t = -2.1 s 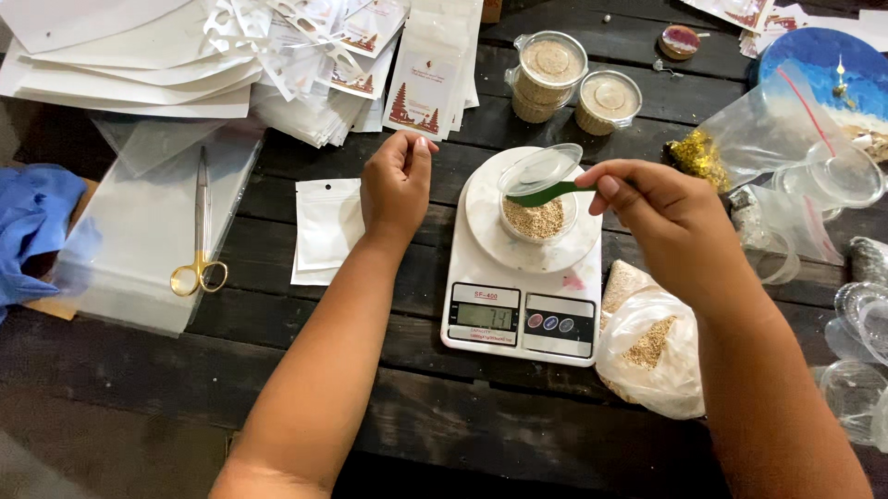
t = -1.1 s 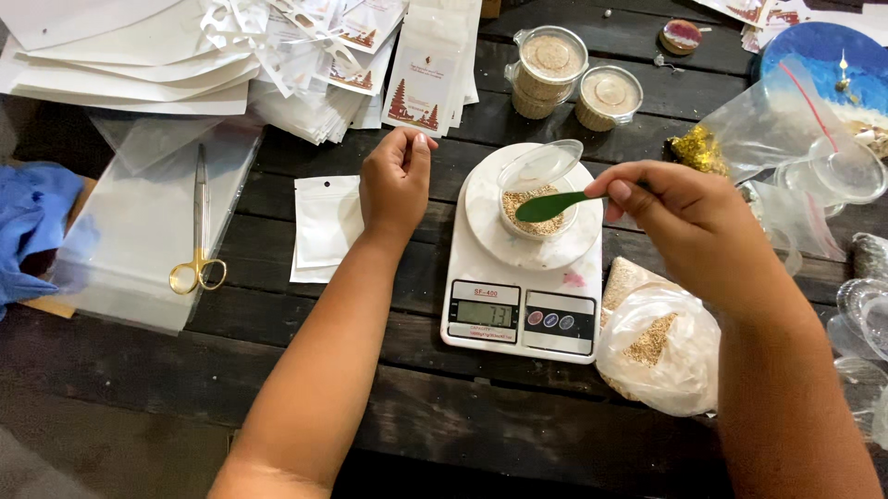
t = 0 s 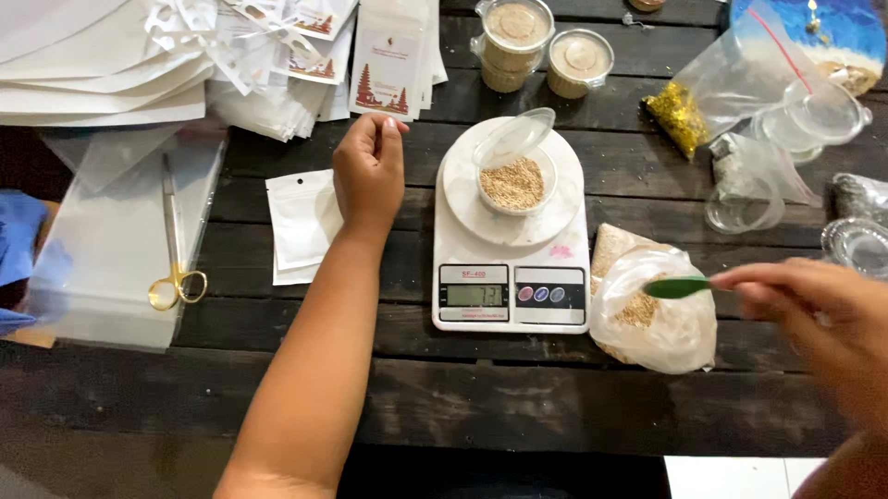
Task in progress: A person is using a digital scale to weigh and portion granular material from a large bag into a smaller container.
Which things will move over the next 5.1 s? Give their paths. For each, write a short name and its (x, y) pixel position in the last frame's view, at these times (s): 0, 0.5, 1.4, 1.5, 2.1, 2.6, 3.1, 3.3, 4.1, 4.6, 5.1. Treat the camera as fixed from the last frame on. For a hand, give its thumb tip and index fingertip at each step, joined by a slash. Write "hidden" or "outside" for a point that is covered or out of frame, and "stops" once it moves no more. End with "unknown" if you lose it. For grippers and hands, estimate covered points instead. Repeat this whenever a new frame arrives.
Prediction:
green plastic spoon: (699, 284) (679, 286) (667, 301) (674, 299) (699, 301) (710, 305) (710, 275) (672, 217) (578, 140) stops
right hand: (751, 283)/(722, 279) (695, 282)/(681, 278) (693, 279)/(673, 291) (709, 277)/(688, 287) (756, 292)/(737, 294) (775, 296)/(757, 295) (778, 266)/(760, 262) (733, 204)/(717, 203) (630, 107)/(612, 123) stops

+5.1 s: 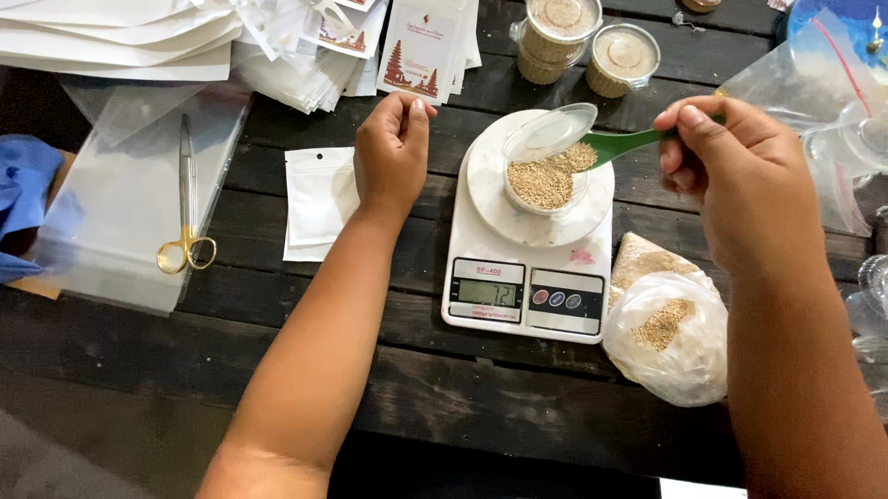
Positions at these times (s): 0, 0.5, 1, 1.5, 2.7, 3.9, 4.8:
green plastic spoon: (624, 141) (617, 141) (638, 134) (619, 144) (576, 158) (686, 331) (729, 334)
right hand: (687, 110)/(663, 127) (676, 111)/(655, 128) (701, 103)/(677, 119) (675, 131)/(648, 138) (627, 163)/(598, 161) (723, 336)/(695, 325) (797, 342)/(771, 334)

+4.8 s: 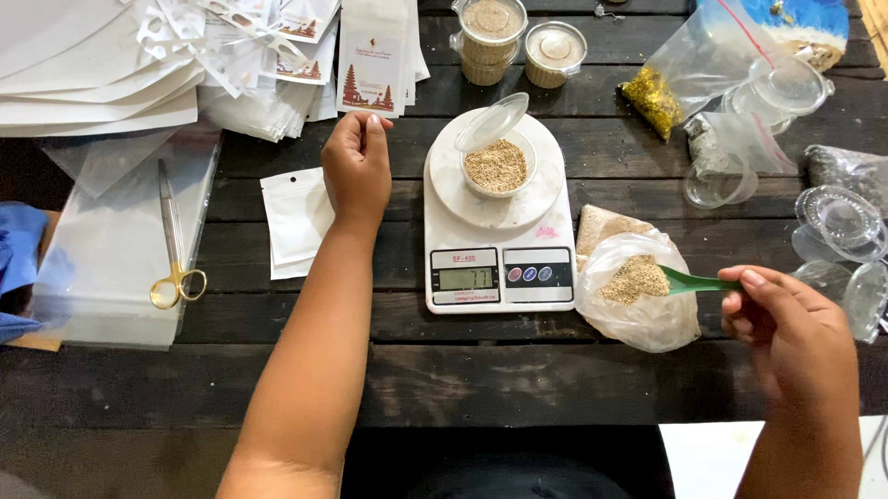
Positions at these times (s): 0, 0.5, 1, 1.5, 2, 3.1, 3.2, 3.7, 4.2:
green plastic spoon: (691, 283) (694, 285) (697, 237) (572, 133) (560, 118) (555, 121) (557, 118) (559, 117) (564, 115)
right hand: (748, 278)/(727, 275) (749, 277)/(728, 278) (763, 226)/(746, 225) (618, 106)/(600, 116) (597, 83)/(580, 101) (597, 82)/(582, 100) (598, 83)/(582, 99) (601, 81)/(584, 99) (607, 77)/(590, 95)

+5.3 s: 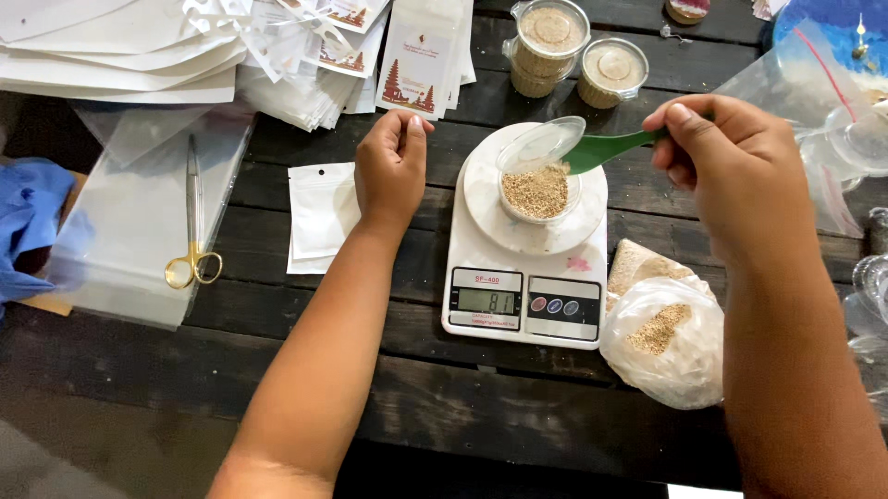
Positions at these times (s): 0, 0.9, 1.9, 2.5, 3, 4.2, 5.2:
green plastic spoon: (613, 146) (586, 166) (588, 155) (612, 159) (636, 148) (679, 348) (717, 335)
right hand: (674, 112)/(649, 128) (632, 140)/(607, 154) (633, 135)/(608, 145) (653, 145)/(629, 148) (690, 151)/(664, 140) (720, 352)/(688, 341) (785, 342)/(766, 334)

